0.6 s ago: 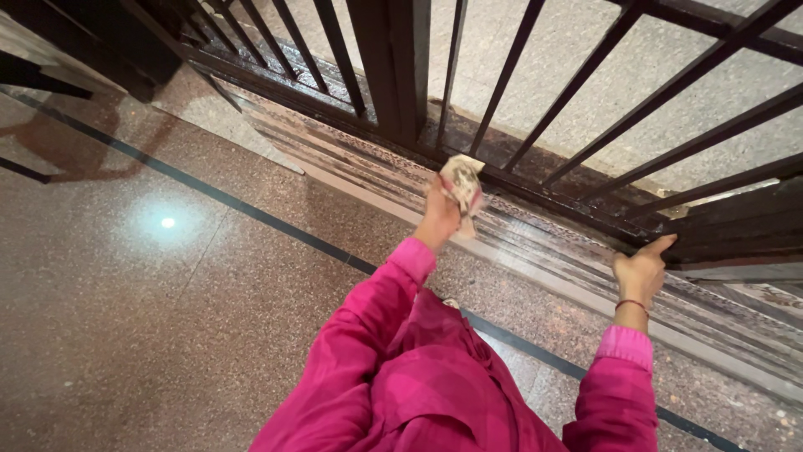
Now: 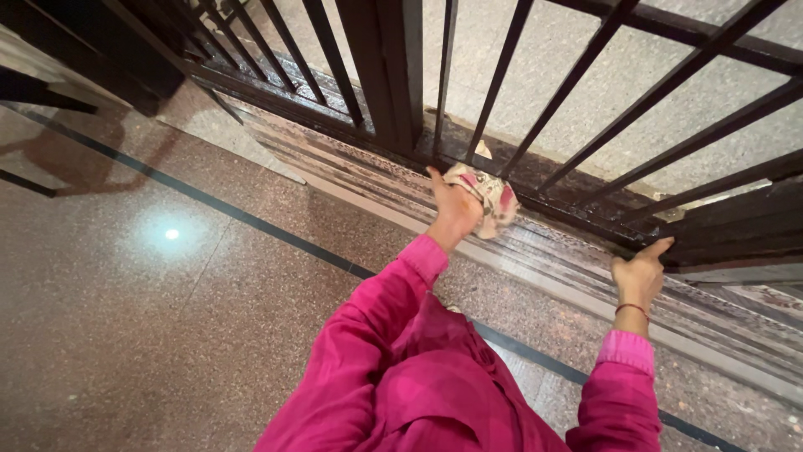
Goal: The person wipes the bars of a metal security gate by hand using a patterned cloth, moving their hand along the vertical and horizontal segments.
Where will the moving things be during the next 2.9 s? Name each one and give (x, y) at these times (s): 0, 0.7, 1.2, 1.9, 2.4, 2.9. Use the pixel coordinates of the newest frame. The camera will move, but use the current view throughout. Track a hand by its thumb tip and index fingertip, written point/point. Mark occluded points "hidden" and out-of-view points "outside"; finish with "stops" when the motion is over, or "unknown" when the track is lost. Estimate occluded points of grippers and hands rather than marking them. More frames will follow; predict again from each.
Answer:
cream and pink patterned cloth: (486, 197) (536, 214) (618, 246) (483, 211) (455, 145) (456, 139)
left hand: (430, 166)/(479, 159) (485, 189)/(544, 186) (560, 206)/(633, 217) (474, 214)/(486, 209) (476, 175)/(465, 140) (470, 174)/(471, 160)
right hand: (617, 260)/(679, 238) (616, 257)/(675, 240) (638, 249)/(667, 242) (613, 254)/(672, 237) (618, 254)/(681, 234) (622, 254)/(682, 233)

